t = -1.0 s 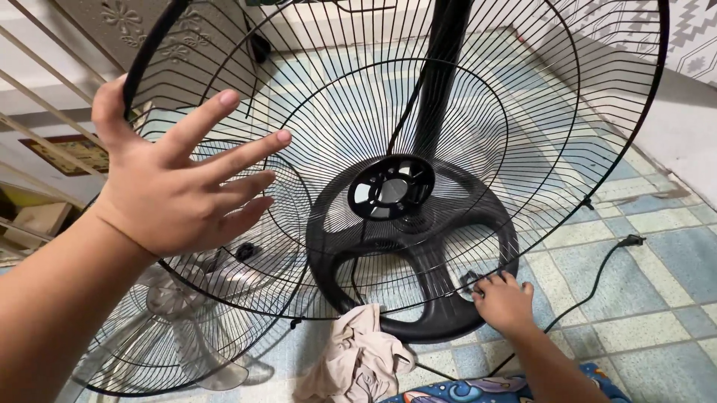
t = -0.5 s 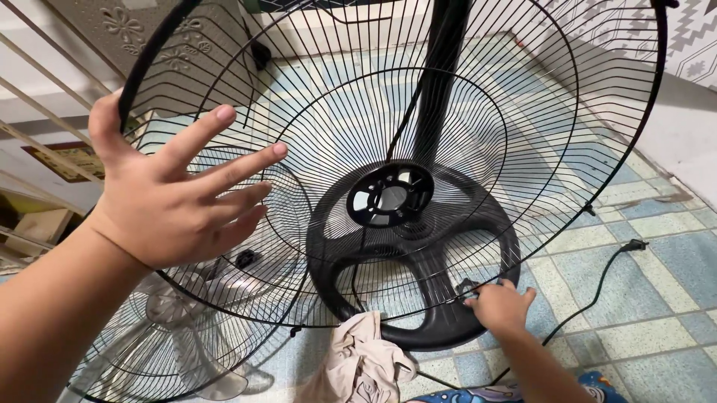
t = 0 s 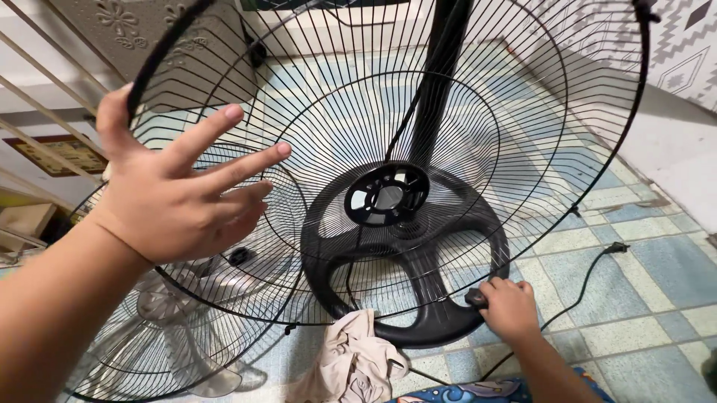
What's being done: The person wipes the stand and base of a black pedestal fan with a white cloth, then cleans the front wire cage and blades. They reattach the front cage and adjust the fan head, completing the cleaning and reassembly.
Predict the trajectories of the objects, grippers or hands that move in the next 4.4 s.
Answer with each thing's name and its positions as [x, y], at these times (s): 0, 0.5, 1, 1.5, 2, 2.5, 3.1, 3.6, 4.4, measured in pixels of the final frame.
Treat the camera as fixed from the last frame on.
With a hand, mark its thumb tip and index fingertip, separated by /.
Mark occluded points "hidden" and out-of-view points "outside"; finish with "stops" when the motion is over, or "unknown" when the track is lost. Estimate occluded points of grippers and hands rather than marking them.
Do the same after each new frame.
black wire rear fan cage: [387, 186] [378, 190] [355, 206] [375, 216] [413, 20] [376, 18] [364, 190] [361, 201] [361, 205]
black plastic locking nut: [477, 298] [466, 232] [505, 14] [562, 26] hidden hidden [654, 12] [610, 57] [605, 70]
left hand: [255, 205]/[250, 190] [259, 218]/[255, 217] [248, 253]/[248, 247] [239, 257]/[257, 243] [105, 89]/outside [80, 83]/outside [197, 223]/[208, 140] [210, 232]/[225, 167] [200, 132]/[173, 72]
right hand: [482, 312]/[481, 291] [474, 248]/[463, 226] [450, 101]/outside [562, 48]/[574, 29] unknown

